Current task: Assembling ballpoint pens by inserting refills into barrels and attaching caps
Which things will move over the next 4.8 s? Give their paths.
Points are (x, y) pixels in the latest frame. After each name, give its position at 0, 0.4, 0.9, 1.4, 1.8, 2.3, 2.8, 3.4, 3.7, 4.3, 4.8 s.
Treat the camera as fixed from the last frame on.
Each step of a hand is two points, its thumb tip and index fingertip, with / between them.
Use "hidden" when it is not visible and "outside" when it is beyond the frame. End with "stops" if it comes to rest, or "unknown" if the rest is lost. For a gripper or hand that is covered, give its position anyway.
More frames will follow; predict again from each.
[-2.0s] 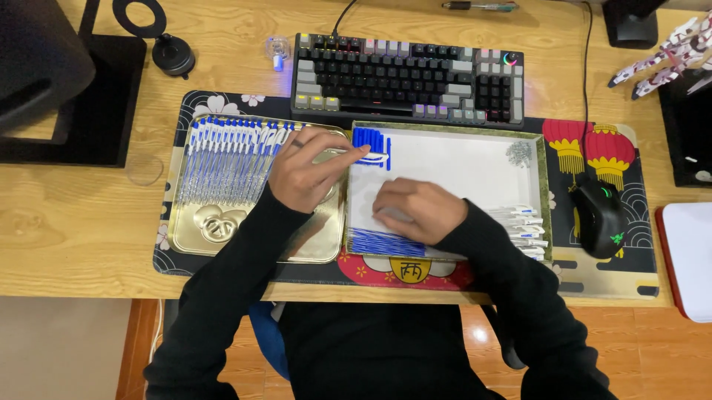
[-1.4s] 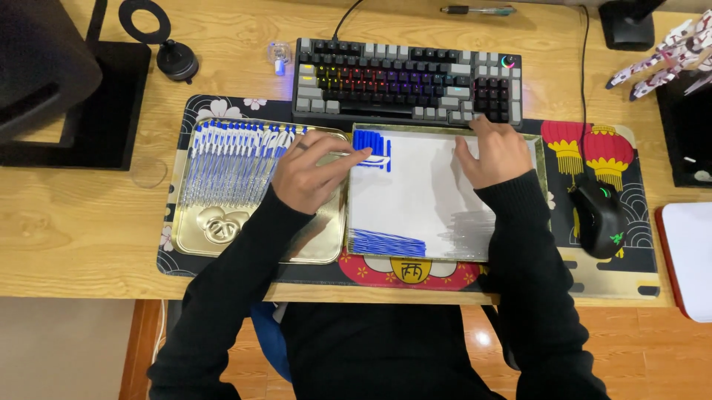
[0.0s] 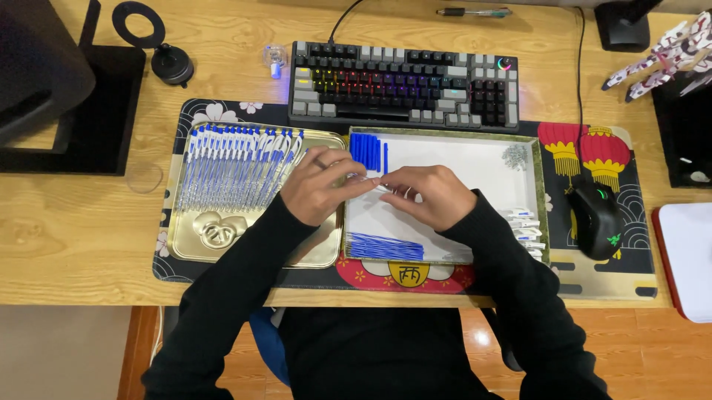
clear pen barrel with white clip: (362, 181) (359, 186) (363, 179) (368, 179) (373, 185) (386, 201) (511, 231) (517, 240) (522, 243) stops
small metal spring: hidden (380, 192) (479, 148) (523, 143) (515, 147) (497, 155) (497, 155) (497, 155) (497, 155) (497, 166) (514, 146)
left hand: (360, 175)/(373, 185) (363, 181)/(372, 191) (360, 175)/(374, 182) (356, 167)/(378, 167) (374, 191)/(383, 178) (377, 204)/(386, 179) (388, 177)/(398, 158) (369, 164)/(375, 162) (374, 160)/(380, 159) (370, 152)/(369, 147) (319, 130)/(322, 122)
right hand: (387, 198)/(379, 180) (387, 201)/(380, 191) (480, 154)/(482, 145) (530, 146)/(527, 142) (473, 166)/(471, 160) (413, 202)/(404, 201) (552, 245)/(537, 235) (542, 252)/(534, 231) (525, 207)/(520, 193) (504, 183)/(502, 176) (524, 158)/(521, 146)

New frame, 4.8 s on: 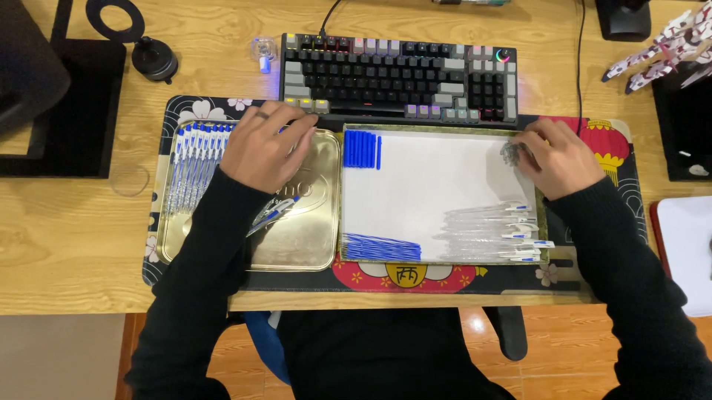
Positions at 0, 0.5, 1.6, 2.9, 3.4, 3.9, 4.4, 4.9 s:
clear pen barrel with white clip: (270, 216) (260, 222) (340, 171) (346, 174) (341, 183) (350, 189) (337, 155) (344, 159)
blue pen plunger: (296, 199) (294, 199) (371, 141) (374, 145) (394, 175) (373, 185) (437, 138) (393, 146)
left hand: (310, 129)/(312, 121) (286, 199)/(278, 176) (335, 181)/(349, 160) (341, 182)/(354, 164) (349, 182)/(361, 169) (343, 182)/(356, 174) (322, 161)/(333, 150) (334, 168)/(339, 160)
right hand: (521, 153)/(519, 141) (460, 162)/(461, 156) (344, 223)/(358, 232) (348, 216)/(357, 226) (402, 158)/(399, 210) (388, 180)/(403, 212) (438, 144)/(434, 125) (395, 177)/(392, 150)

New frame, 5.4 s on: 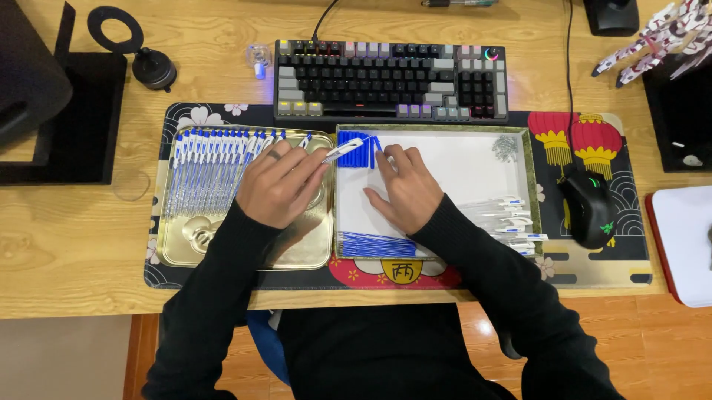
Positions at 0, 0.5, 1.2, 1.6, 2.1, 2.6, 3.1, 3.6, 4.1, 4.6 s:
blue ink refill: hidden hidden hidden hidden hidden (364, 157) (412, 139) (381, 194) (374, 232) (371, 232)
left hand: (325, 165)/(328, 157) (326, 167)/(330, 159) (329, 171)/(333, 160) (332, 171)/(336, 160) (331, 172)/(333, 163) (315, 164)/(334, 158) (309, 160)/(323, 149) (311, 164)/(325, 154) (320, 168)/(331, 160) (322, 169)/(333, 159)
right hand: (367, 187)/(378, 155) (366, 185)/(370, 158) (362, 192)/(358, 155) (360, 199)/(355, 159) (358, 199)/(356, 157) (367, 172)/(367, 162) (436, 130)/(418, 131) (393, 195)/(382, 188) (369, 228)/(368, 219) (361, 237)/(357, 233)

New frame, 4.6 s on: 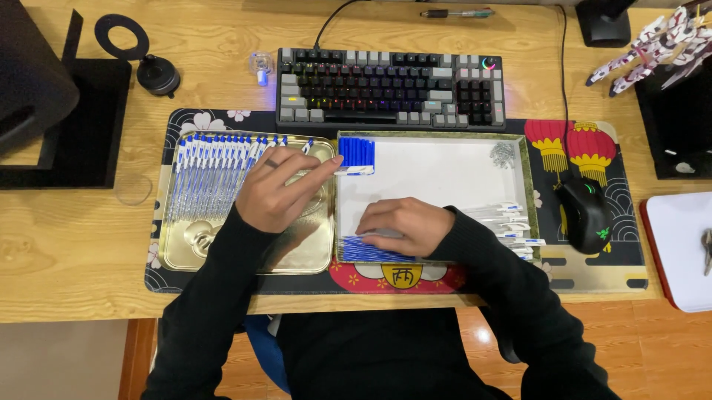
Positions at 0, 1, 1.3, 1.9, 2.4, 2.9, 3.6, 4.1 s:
clear pen barrel with white clip: (338, 170) (346, 185) (349, 184) (350, 185) (346, 182) (346, 185) (347, 183) (358, 191)
small metal spring: hidden hidden hidden (379, 193) (394, 180) (496, 133) (503, 144) hidden
left hand: (325, 174)/(337, 164) (338, 179)/(348, 184) (338, 178)/(347, 182) (338, 180)/(349, 181) (333, 177)/(348, 177) (333, 179)/(346, 179) (337, 185)/(346, 178) (343, 198)/(356, 177)
right hand: (363, 241)/(358, 237) (376, 200)/(370, 194) (377, 199)/(372, 193) (379, 200)/(374, 192) (399, 185)/(400, 172) (506, 136)/(500, 127) (513, 146)/(509, 139) (411, 209)/(397, 184)

